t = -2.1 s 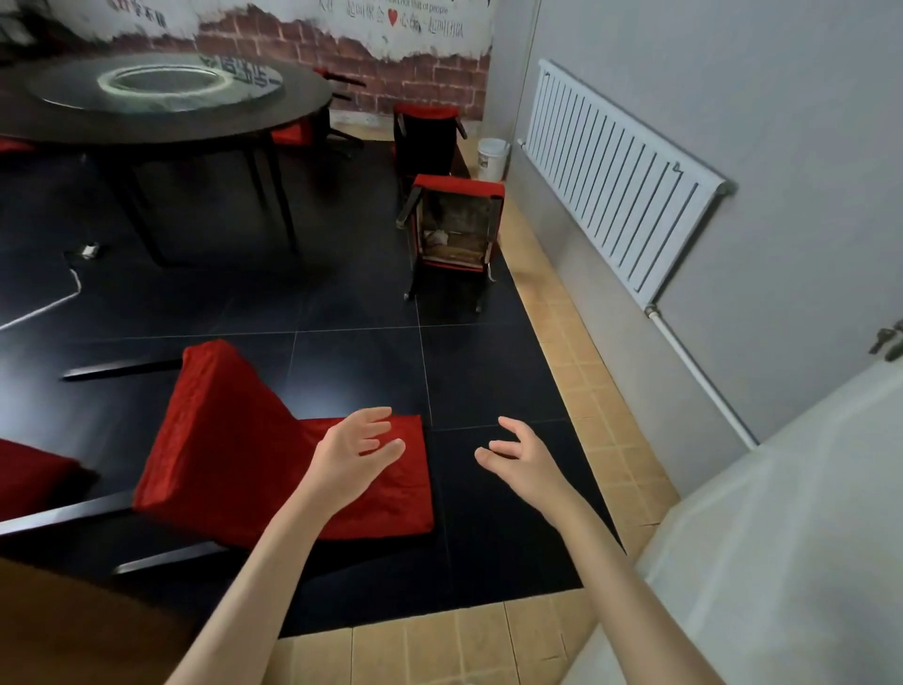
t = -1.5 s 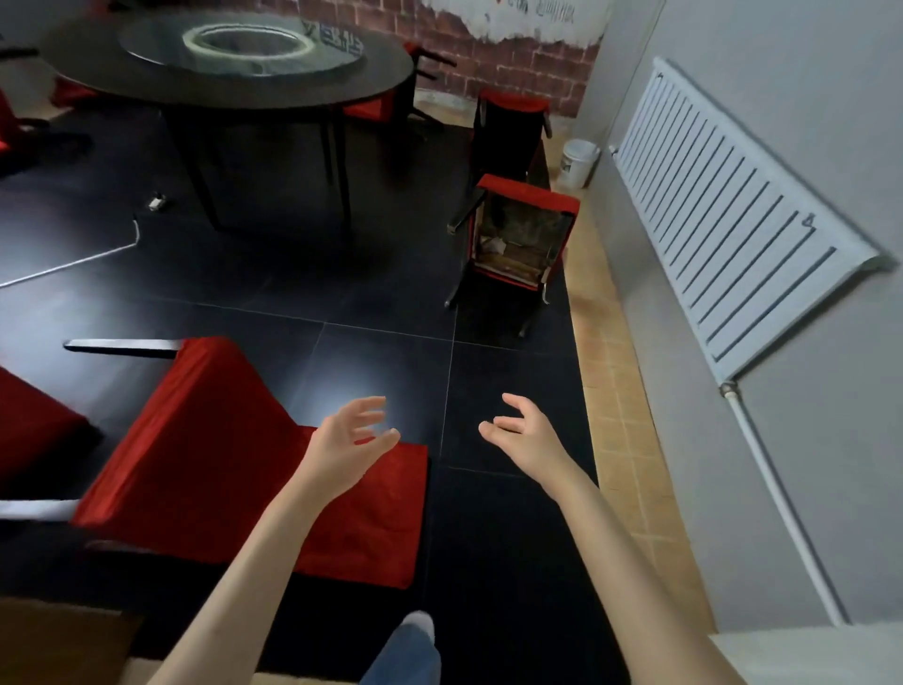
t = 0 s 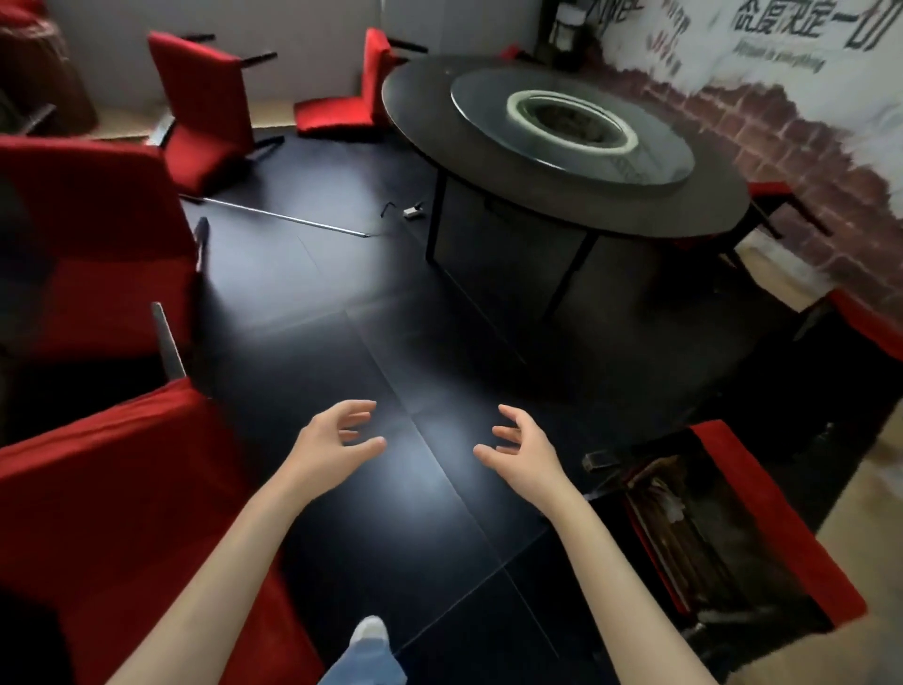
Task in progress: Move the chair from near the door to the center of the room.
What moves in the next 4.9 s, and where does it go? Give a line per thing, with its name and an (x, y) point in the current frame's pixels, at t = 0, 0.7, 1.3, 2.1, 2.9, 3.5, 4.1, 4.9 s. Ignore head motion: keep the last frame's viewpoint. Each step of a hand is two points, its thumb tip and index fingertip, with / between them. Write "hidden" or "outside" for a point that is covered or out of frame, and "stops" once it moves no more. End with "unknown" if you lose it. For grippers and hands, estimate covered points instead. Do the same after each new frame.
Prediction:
red covered chair: (113, 544) (113, 544) (113, 544) (113, 544) (113, 544) (113, 544) (180, 549) (178, 548)
left hand: (382, 441)/(377, 403) (318, 362)/(292, 347) (210, 468)/(165, 481) (247, 541)/(224, 574) (296, 589)/(285, 618) (281, 606)/(310, 646) (274, 610)/(313, 648) (273, 612)/(298, 639)
right hand: (475, 444)/(498, 404) (380, 309)/(369, 282) (245, 395)/(210, 375) (237, 492)/(203, 492) (272, 555)/(249, 540) (268, 556)/(259, 513) (250, 563)/(264, 509) (252, 561)/(265, 513)

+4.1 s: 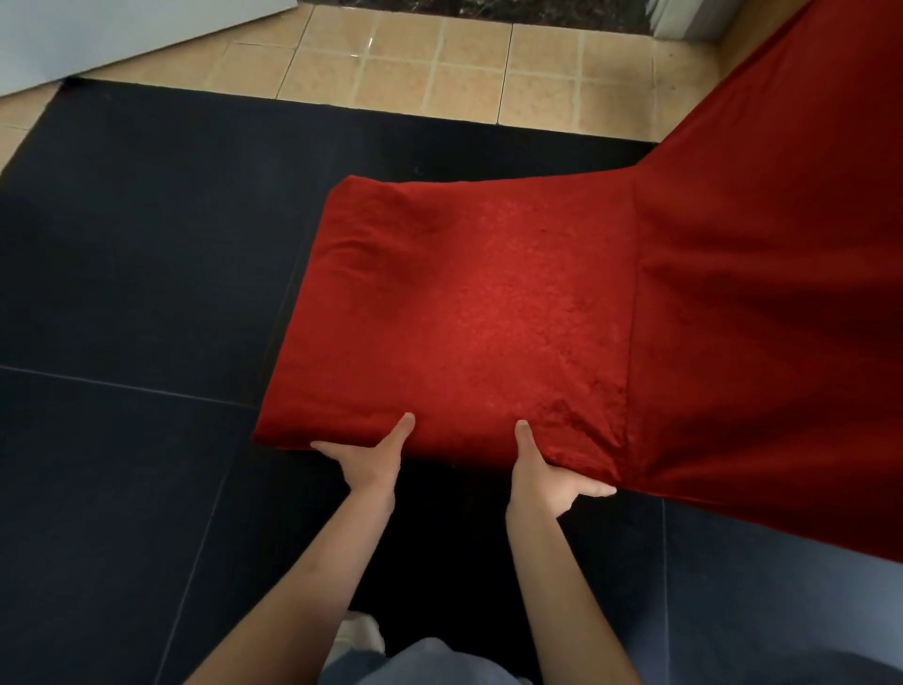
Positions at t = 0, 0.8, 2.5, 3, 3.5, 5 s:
red covered chair: (631, 318) (603, 342) hidden hidden hidden hidden
left hand: (412, 412)/(316, 439) (411, 411)/(353, 424) unknown

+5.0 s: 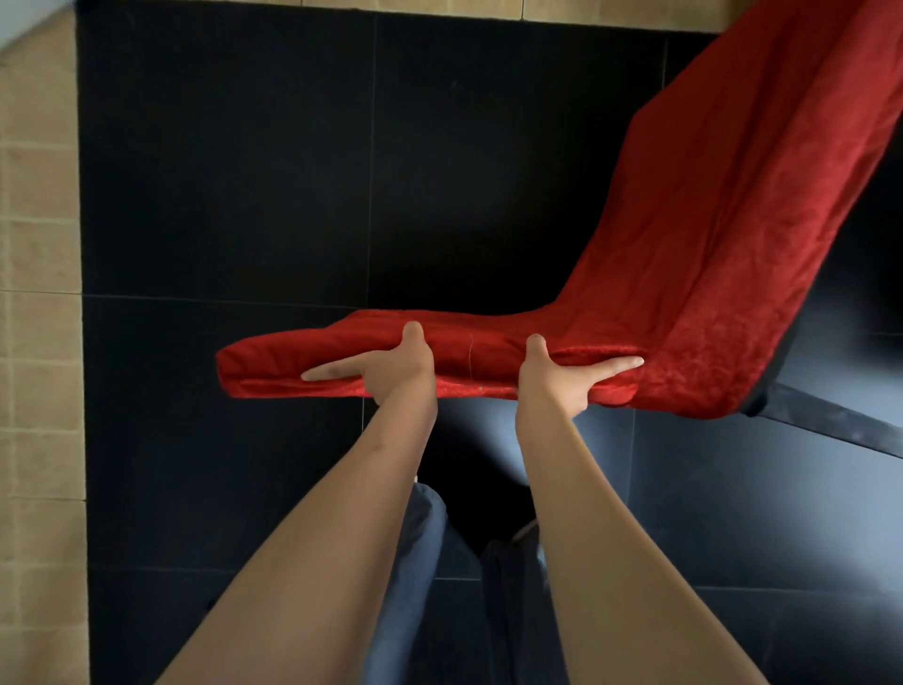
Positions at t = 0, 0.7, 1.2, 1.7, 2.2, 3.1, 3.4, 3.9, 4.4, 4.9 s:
red covered chair: (635, 311) (636, 279) (633, 285) (566, 287) (534, 299) (538, 293) (560, 289) (719, 261) outside outside
left hand: (410, 325)/(353, 367) (413, 319)/(355, 368) (414, 316)/(335, 368) (303, 375)/(236, 314) (304, 379)/(285, 324) (292, 369)/(271, 326) (276, 390)/(260, 320) (266, 356)/(244, 287) (316, 369)/(310, 330) (495, 553)/(416, 475)
right hand: (536, 338)/(639, 366) (536, 330)/(640, 350) (540, 326)/(646, 344) (399, 358)/(422, 272) (372, 371)/(393, 302) (377, 361)/(404, 318) (388, 368)/(415, 318) (445, 362)/(461, 305) (568, 403)/(582, 319) (718, 569)/(747, 415)

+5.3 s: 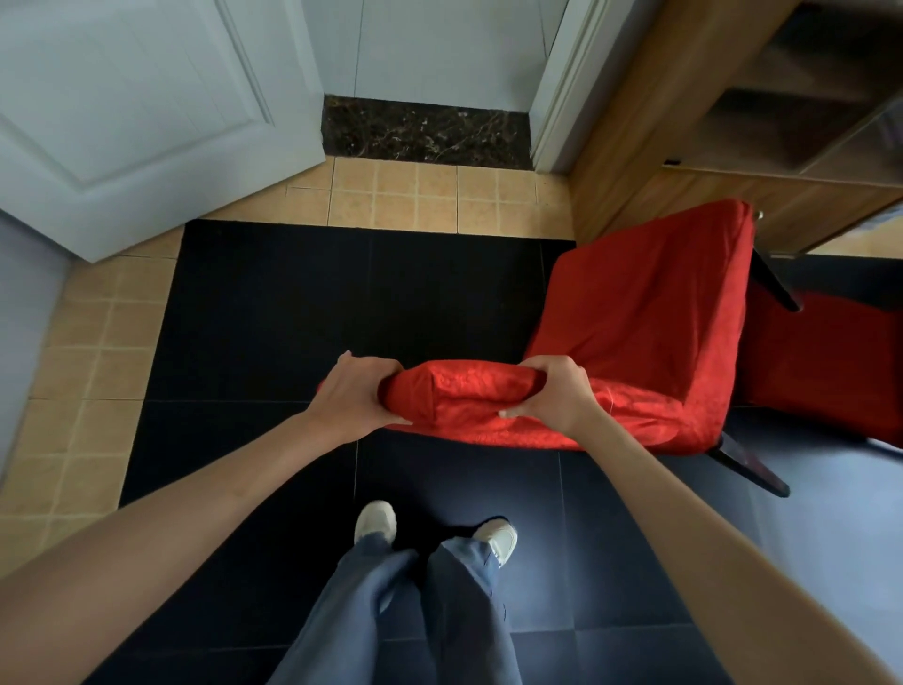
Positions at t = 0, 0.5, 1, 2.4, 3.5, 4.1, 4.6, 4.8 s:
red covered chair: (607, 367) (570, 425) (546, 502) outside outside outside outside outside
left hand: (427, 421)/(407, 396) (349, 478)/(332, 449) (305, 543)/(297, 496) outside/(679, 669) outside/(800, 671) outside/(810, 658) outside outside
right hand: (494, 417)/(509, 376) (431, 476)/(449, 431) (410, 533)/(436, 472) outside outside outside outside outside

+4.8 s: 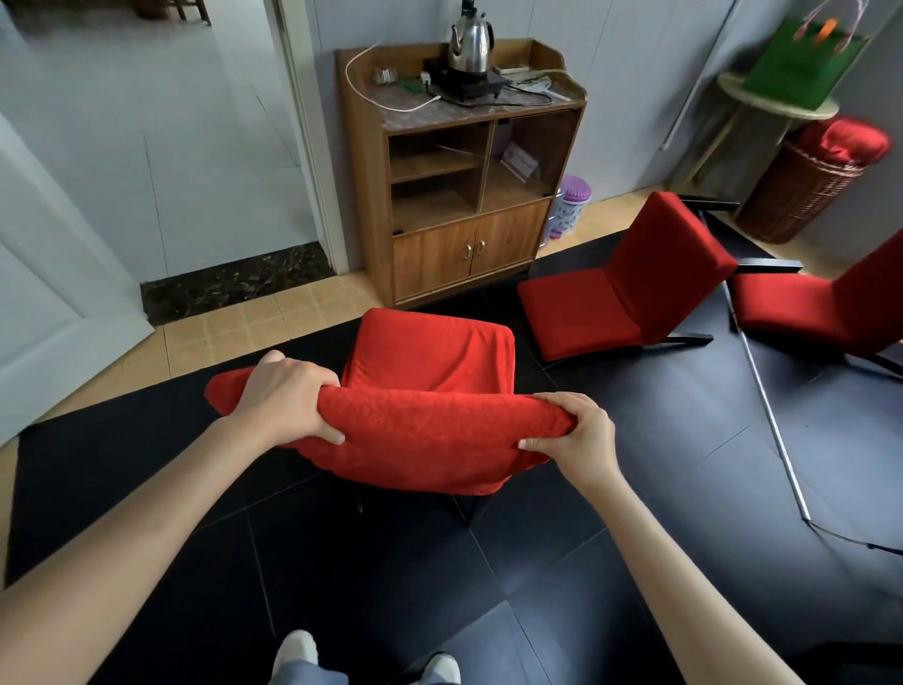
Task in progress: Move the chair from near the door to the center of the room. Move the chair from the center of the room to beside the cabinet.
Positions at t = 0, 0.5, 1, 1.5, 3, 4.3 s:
red covered chair: (416, 417) (376, 412) (382, 411) (350, 429) stops
left hand: (351, 438)/(335, 404) (315, 449)/(294, 419) (328, 435)/(319, 378) (471, 372)/(473, 331) (663, 246)/(652, 232) (597, 325)/(579, 320)
right hand: (513, 449)/(527, 399) (478, 431)/(488, 382) (480, 436)/(520, 357) (573, 423)/(622, 364) (711, 271)/(718, 254) (622, 322)/(629, 317)

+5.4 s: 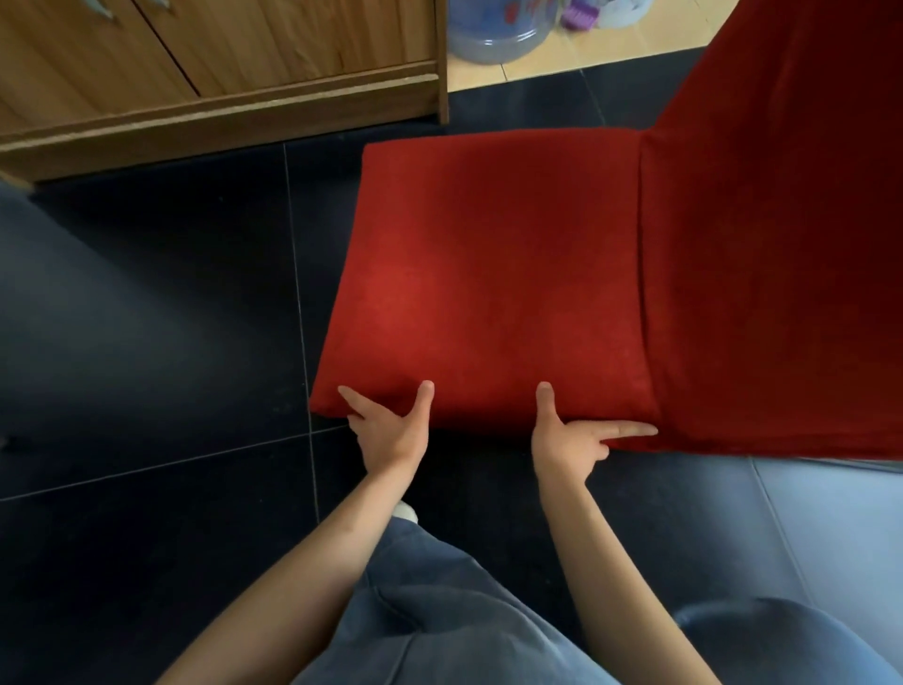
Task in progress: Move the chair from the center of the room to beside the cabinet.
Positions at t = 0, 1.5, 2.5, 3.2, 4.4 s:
red covered chair: (645, 275) (643, 280) (654, 296) (597, 406) (248, 550)
left hand: (429, 379)/(340, 384) (430, 359)/(350, 412) (397, 398)/(291, 478) (233, 550)/(60, 671) outside
right hand: (541, 378)/(653, 427) (547, 369)/(647, 449) (554, 400)/(696, 493) (454, 551)/outside (76, 649)/outside

